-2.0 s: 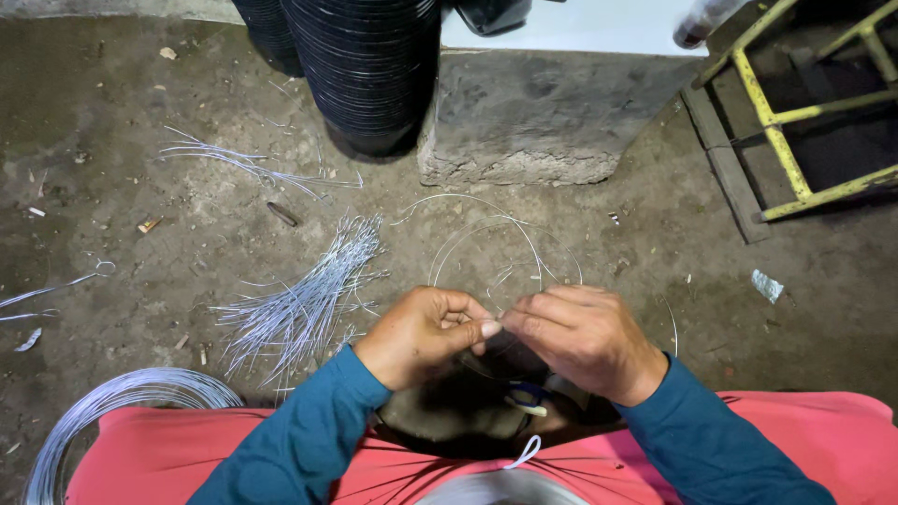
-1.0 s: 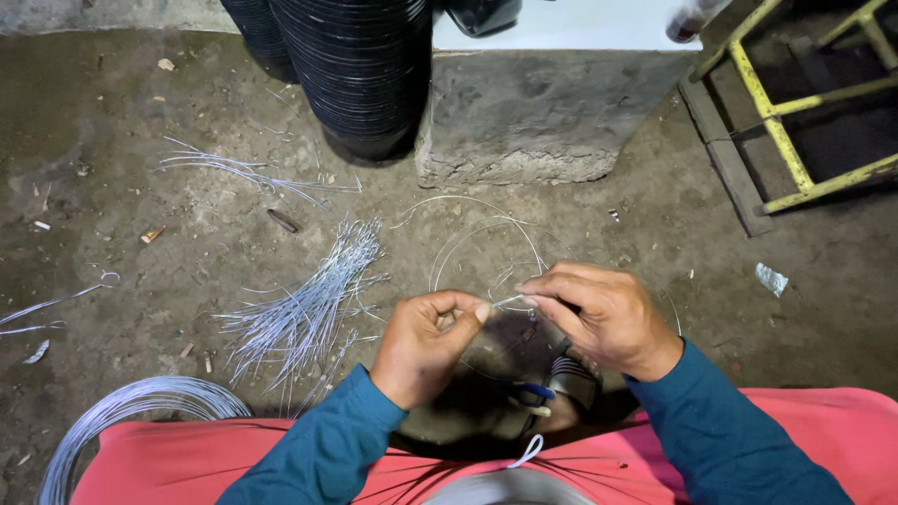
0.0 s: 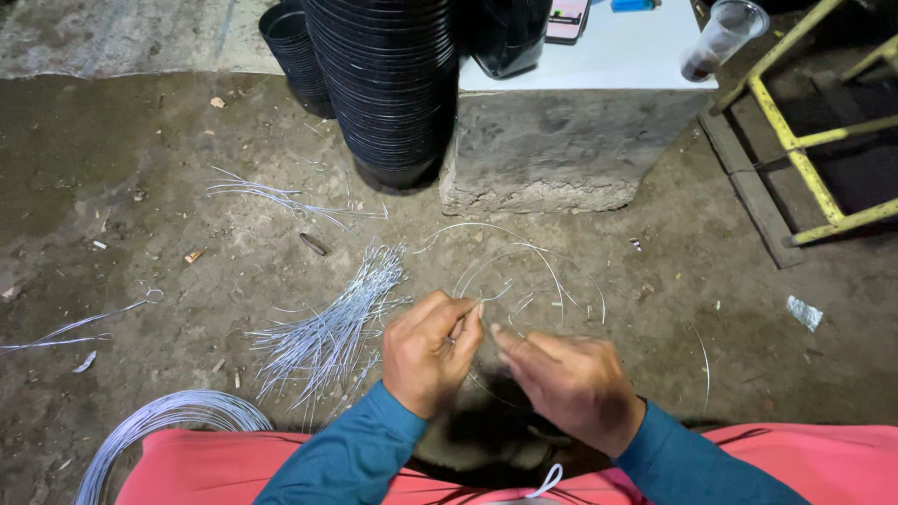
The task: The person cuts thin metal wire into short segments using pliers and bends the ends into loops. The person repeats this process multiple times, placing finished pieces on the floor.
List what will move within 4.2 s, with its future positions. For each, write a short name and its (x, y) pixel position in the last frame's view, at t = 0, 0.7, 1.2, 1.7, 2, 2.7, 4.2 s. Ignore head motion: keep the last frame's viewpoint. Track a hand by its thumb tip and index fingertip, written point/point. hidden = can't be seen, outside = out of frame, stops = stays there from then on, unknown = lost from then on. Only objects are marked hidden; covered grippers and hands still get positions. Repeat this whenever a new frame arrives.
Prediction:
thin wire piece with looped end: (484, 300) (516, 332) (529, 344) (527, 350) (506, 329) (499, 325) (496, 321)
left hand: (479, 312)/(473, 306) (499, 340)/(506, 334) (509, 354)/(512, 353) (506, 358)/(510, 350) (494, 335)/(493, 334) (485, 332)/(483, 328) (484, 328)/(481, 327)
right hand: (509, 359)/(496, 334) (505, 341)/(500, 337) (524, 304)/(517, 301) (547, 321)/(543, 320) (509, 367)/(505, 365) (510, 369)/(509, 369) (506, 352)/(501, 355)

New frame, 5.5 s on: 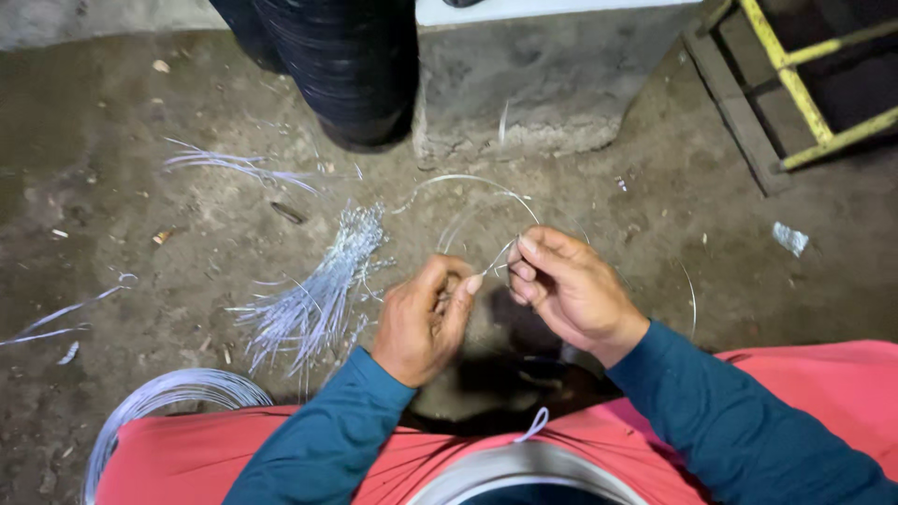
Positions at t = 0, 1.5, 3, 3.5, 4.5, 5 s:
pliers with blue and cream handles: hidden hidden (488, 269) (481, 271) (493, 287) (487, 298)
thin wire piece with looped end: (488, 269) (457, 293) (441, 259) (454, 276) (428, 257) (439, 265)
left hand: (472, 284)/(466, 278) (453, 282)/(459, 283) (446, 275)/(453, 267) (460, 286)/(468, 292) (422, 278)/(424, 264) (426, 285)/(430, 281)
right hand: (528, 246)/(520, 262) (472, 320)/(468, 298) (496, 295)/(495, 266) (501, 298)/(490, 267) (491, 316)/(489, 301) (486, 323)/(489, 308)

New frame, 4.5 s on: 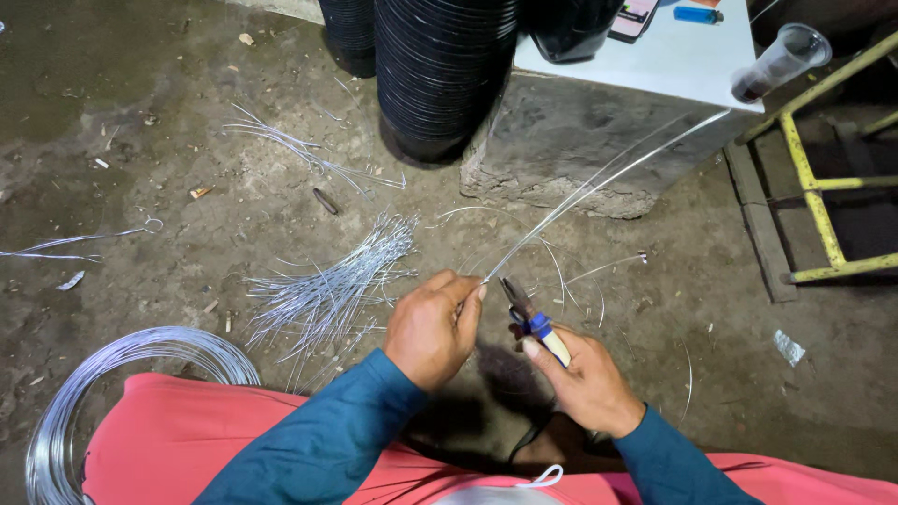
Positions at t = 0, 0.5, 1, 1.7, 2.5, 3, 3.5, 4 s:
pliers with blue and cream handles: (533, 323) (528, 331) (528, 332) (527, 334) (531, 337) (554, 314) (552, 308) (543, 312)
thin wire piece with looped end: (488, 279) (492, 289) (494, 290) (495, 288) (496, 290) (501, 287) (507, 300) (502, 300)
left hand: (479, 297)/(481, 285) (481, 305)/(483, 302) (486, 304)/(493, 309) (486, 299)/(497, 316) (481, 303)/(496, 316) (491, 305)/(512, 310) (505, 312)/(519, 304) (500, 303)/(512, 302)
right hand: (527, 349)/(524, 335) (523, 355)/(526, 341) (525, 360)/(530, 347) (519, 363)/(526, 354) (518, 359)/(517, 338) (535, 336)/(525, 330) (519, 338)/(519, 340) (520, 342)/(522, 344)

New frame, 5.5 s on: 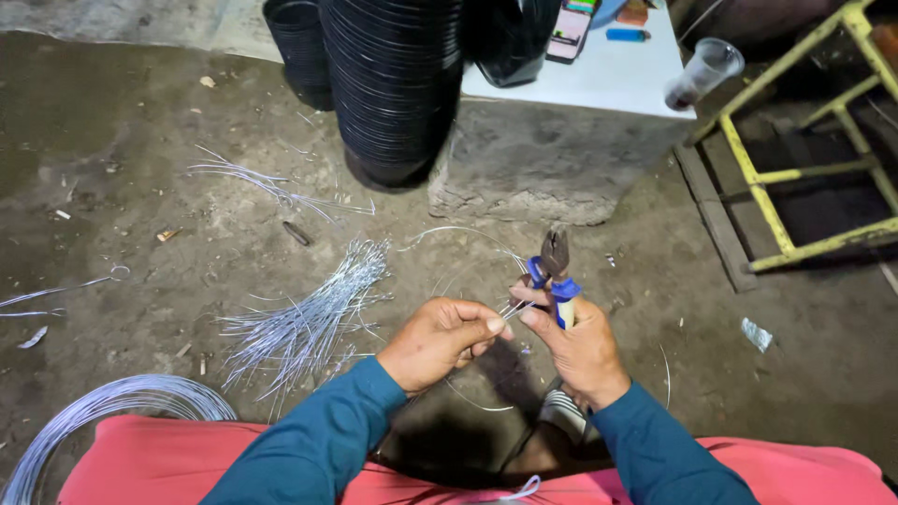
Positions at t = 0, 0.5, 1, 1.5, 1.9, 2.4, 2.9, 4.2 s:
pliers with blue and cream handles: (556, 279) (559, 281) (542, 316) (515, 322) (521, 329) (528, 327) (496, 377) (519, 425)
thin wire piece with looped end: (508, 313) (515, 313) (484, 285) (482, 282) (474, 294) (470, 283) hidden hidden
left hand: (496, 322)/(507, 338) (507, 332)/(514, 328) (473, 300)/(478, 301) (471, 299)/(472, 299) (474, 299)/(476, 304) (463, 291)/(468, 283) (282, 169)/(273, 141) (379, 341)/(373, 342)
right hand: (527, 315)/(521, 294) (531, 313)/(531, 313) (531, 332)/(530, 321) (512, 346)/(518, 331) (517, 351)/(528, 365) (529, 349)/(542, 366) (497, 397)/(511, 396) (550, 327)/(548, 313)

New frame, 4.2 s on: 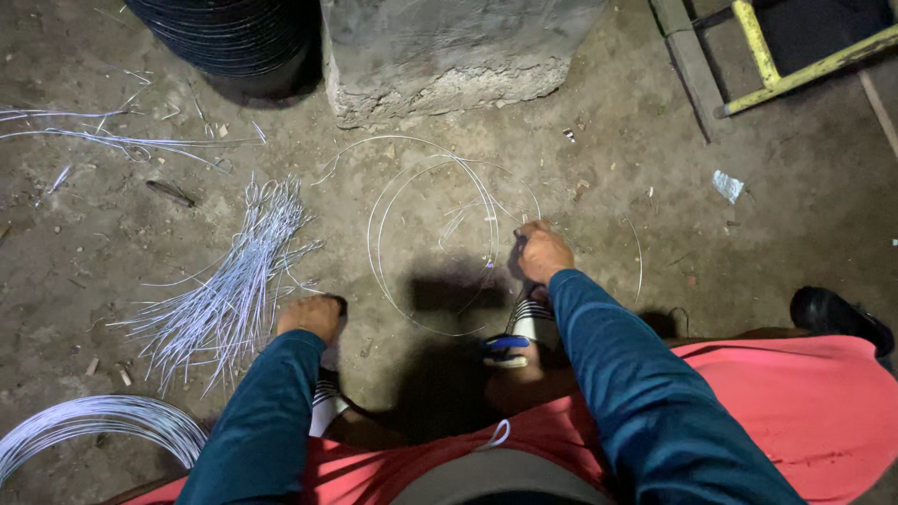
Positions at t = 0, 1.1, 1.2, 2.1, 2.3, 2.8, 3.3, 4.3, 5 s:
thin wire piece with looped end: hidden (457, 255) (450, 248) (384, 255) (386, 255) (434, 254) (477, 289) (504, 201) (487, 234)
left hand: (333, 310)/(328, 310) (348, 325)/(342, 320) (349, 323)/(342, 319) (383, 253)/(386, 239) (381, 258)/(398, 242) (428, 287)/(448, 245) (455, 335)/(481, 338) (441, 290)/(464, 291) (460, 306)/(464, 290)
right hand: (521, 249)/(517, 232) (470, 251)/(471, 248) (468, 247)/(467, 244) (400, 270)/(406, 260) (392, 282)/(394, 274) (452, 271)/(441, 272) (500, 259)/(489, 253) (543, 154)/(541, 154) (517, 204)/(513, 201)

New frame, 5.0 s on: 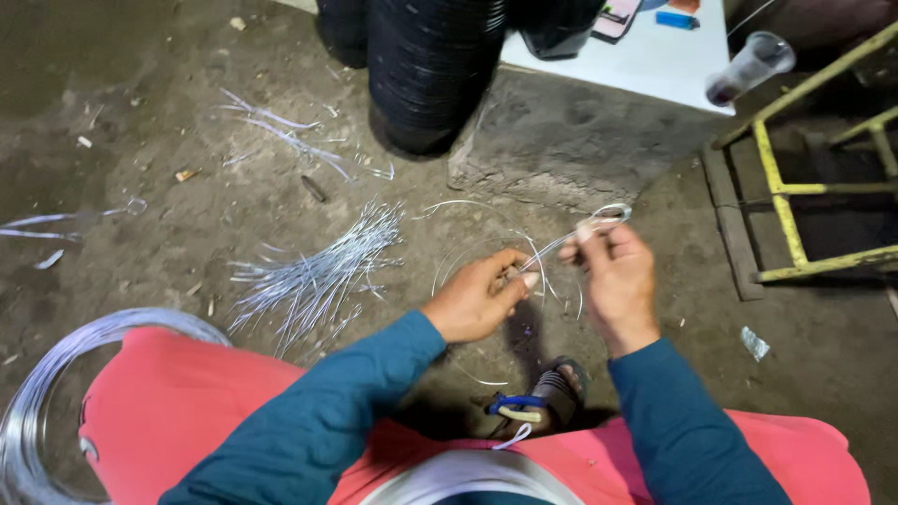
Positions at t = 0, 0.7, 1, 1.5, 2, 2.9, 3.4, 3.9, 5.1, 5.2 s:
thin wire piece with looped end: (558, 243) (549, 266) (550, 272) (553, 280) (556, 279) (548, 285) (557, 294) (550, 309) (555, 330) (553, 327)
left hand: (529, 281)/(530, 277) (543, 284)/(543, 267) (537, 285)/(545, 283) (543, 292)/(549, 293) (542, 294)/(549, 278) (528, 292)/(531, 291) (537, 307)/(541, 299) (535, 316)/(541, 310) (537, 333)/(545, 325) (535, 331)/(543, 323)
right hand: (583, 231)/(580, 230) (560, 272)/(552, 270) (565, 278)/(548, 268) (568, 279)/(556, 279) (562, 281)/(550, 285) (572, 303)/(571, 288) (582, 314)/(586, 297) (559, 308)/(548, 310) (563, 320)/(556, 319) (558, 319)/(547, 318)

